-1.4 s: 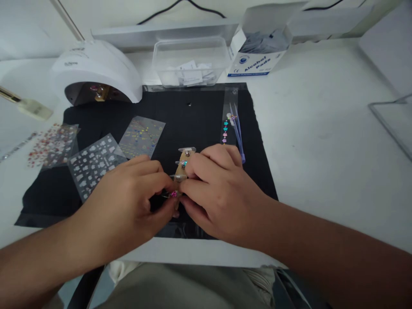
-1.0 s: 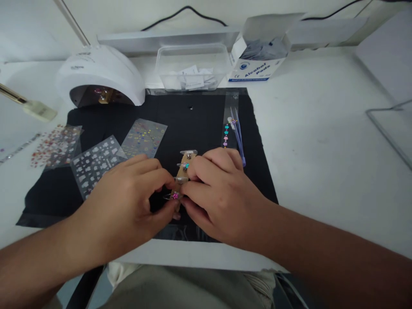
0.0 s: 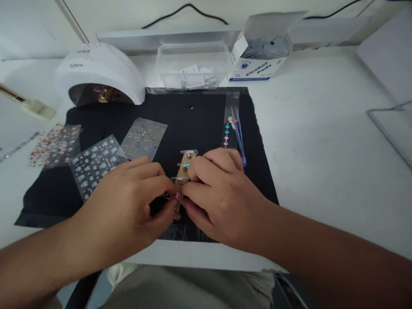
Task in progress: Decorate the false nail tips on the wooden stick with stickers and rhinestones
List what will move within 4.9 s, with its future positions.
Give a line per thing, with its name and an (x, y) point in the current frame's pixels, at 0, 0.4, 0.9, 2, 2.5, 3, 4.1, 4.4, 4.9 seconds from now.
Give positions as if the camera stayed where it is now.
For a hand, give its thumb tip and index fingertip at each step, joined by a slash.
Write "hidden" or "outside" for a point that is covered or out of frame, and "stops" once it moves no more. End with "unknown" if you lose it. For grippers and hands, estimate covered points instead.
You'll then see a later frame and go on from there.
left hand: (173, 194)/(172, 205) (174, 193)/(174, 206) (169, 192)/(169, 205) (174, 195)/(175, 209) (174, 195)/(178, 209) (174, 192)/(176, 211) (174, 193)/(174, 211) (175, 192)/(174, 210) (155, 194)/(162, 195)
right hand: (183, 194)/(195, 202) (183, 193)/(195, 202) (188, 195)/(191, 203) (187, 191)/(197, 200) (185, 192)/(195, 202) (185, 193)/(200, 205) (203, 194)/(199, 203) (202, 196)/(199, 204) (202, 215)/(195, 212)

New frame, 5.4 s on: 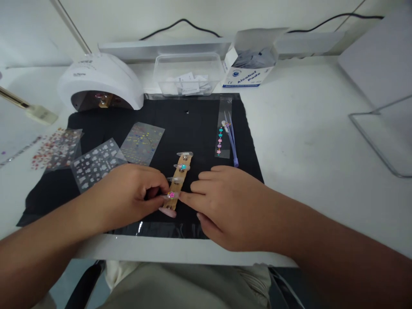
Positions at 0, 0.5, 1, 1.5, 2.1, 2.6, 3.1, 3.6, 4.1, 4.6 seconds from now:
left hand: (170, 193)/(163, 203) (167, 196)/(170, 203) (170, 199)/(181, 200) (173, 197)/(179, 201) (173, 197)/(178, 203) (172, 197)/(172, 201) stops
right hand: (197, 213)/(191, 207) (203, 217)/(178, 199) (203, 217)/(186, 203) (206, 219)/(183, 202) (205, 217)/(188, 207) (207, 216)/(185, 206) (210, 219)/(184, 207) (213, 223)/(182, 204) (214, 223)/(182, 205) (214, 224)/(183, 207)

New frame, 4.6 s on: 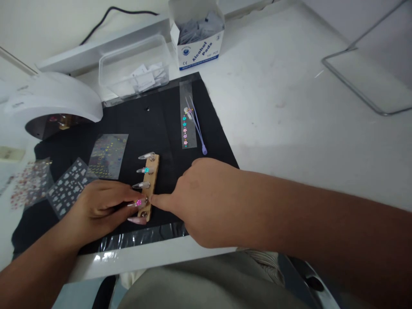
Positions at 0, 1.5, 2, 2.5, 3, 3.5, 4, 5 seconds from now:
left hand: (141, 201)/(143, 202) (138, 200)/(140, 205) (137, 199)/(140, 204) (136, 202)/(141, 204) (123, 198)/(137, 199) (139, 198)/(139, 202) (138, 200)/(141, 203) (127, 194)/(128, 205)
right hand: (188, 216)/(160, 205) (186, 212)/(183, 212) (184, 213)/(184, 214) (185, 210)/(167, 205) (180, 209)/(159, 204) (179, 208)/(164, 204) (178, 209)/(165, 205) (182, 209)/(170, 210)

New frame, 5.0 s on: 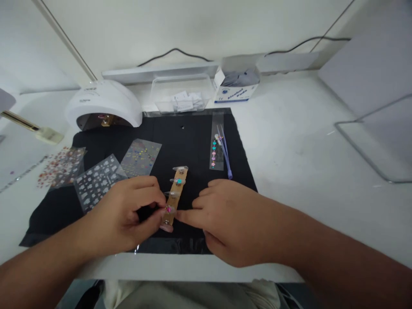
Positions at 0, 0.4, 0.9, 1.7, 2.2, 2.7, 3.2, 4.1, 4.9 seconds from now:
wooden stick with mostly clear nail tips: (174, 197) (174, 197) (174, 197) (174, 197) (174, 197) (174, 197) (173, 194) (174, 188) (180, 182)
left hand: (162, 203)/(161, 214) (131, 171)/(112, 195) (107, 151)/(96, 181) (104, 147)/(104, 142) (114, 151)/(119, 150) (166, 240)/(173, 180) (161, 218)/(175, 180) (137, 187)/(149, 157) (90, 149)/(89, 150)
right hand: (206, 229)/(192, 227) (253, 157)/(277, 167) (266, 131)/(284, 148) (261, 117)/(266, 143) (224, 150)/(231, 152) (200, 173)/(180, 146) (196, 181)/(177, 153) (200, 192)/(200, 185) (200, 183)/(202, 181)

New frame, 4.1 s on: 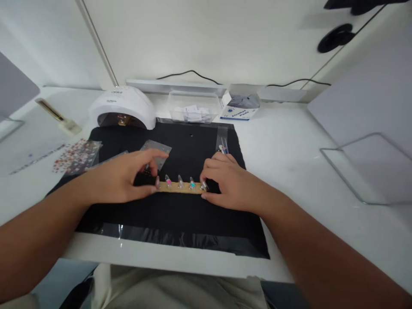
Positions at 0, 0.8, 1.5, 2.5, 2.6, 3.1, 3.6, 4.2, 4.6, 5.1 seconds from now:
wooden stick with decorated pink nail tips: (122, 120) (122, 120) (122, 120) (122, 120) (122, 120) (122, 120) (121, 124) (120, 128) (107, 144) (149, 164)
left hand: (150, 182)/(164, 156) (106, 143)/(105, 144) unknown
right hand: (204, 193)/(204, 187) (205, 185)/(206, 184) (203, 186)/(208, 185) (207, 188)/(211, 186) (206, 187)/(210, 185) (205, 185)/(210, 183) (208, 189)/(211, 185) (206, 194)/(208, 188) (205, 192)/(208, 188) (272, 164)/(259, 157)

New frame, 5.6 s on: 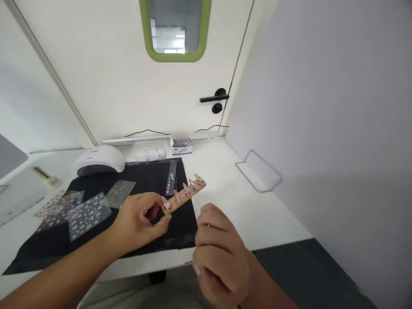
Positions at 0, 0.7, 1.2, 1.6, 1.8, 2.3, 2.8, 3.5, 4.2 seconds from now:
wooden stick with decorated pink nail tips: (183, 197) (221, 225) (233, 204) (228, 196) (225, 193) stops
white flower sticker sheet: (88, 215) (88, 215) (88, 215) (88, 215) (88, 215) (88, 215) (93, 206) (78, 221) (85, 221)
left hand: (166, 213)/(163, 212) (206, 239)/(201, 237) (220, 217)/(218, 207) unknown
right hand: (201, 258)/(202, 272) outside outside (178, 246)/(180, 263) (196, 222)/(206, 239) (162, 177)/(156, 174) (171, 178)/(166, 172) (174, 180)/(173, 179) (182, 181)/(173, 185)

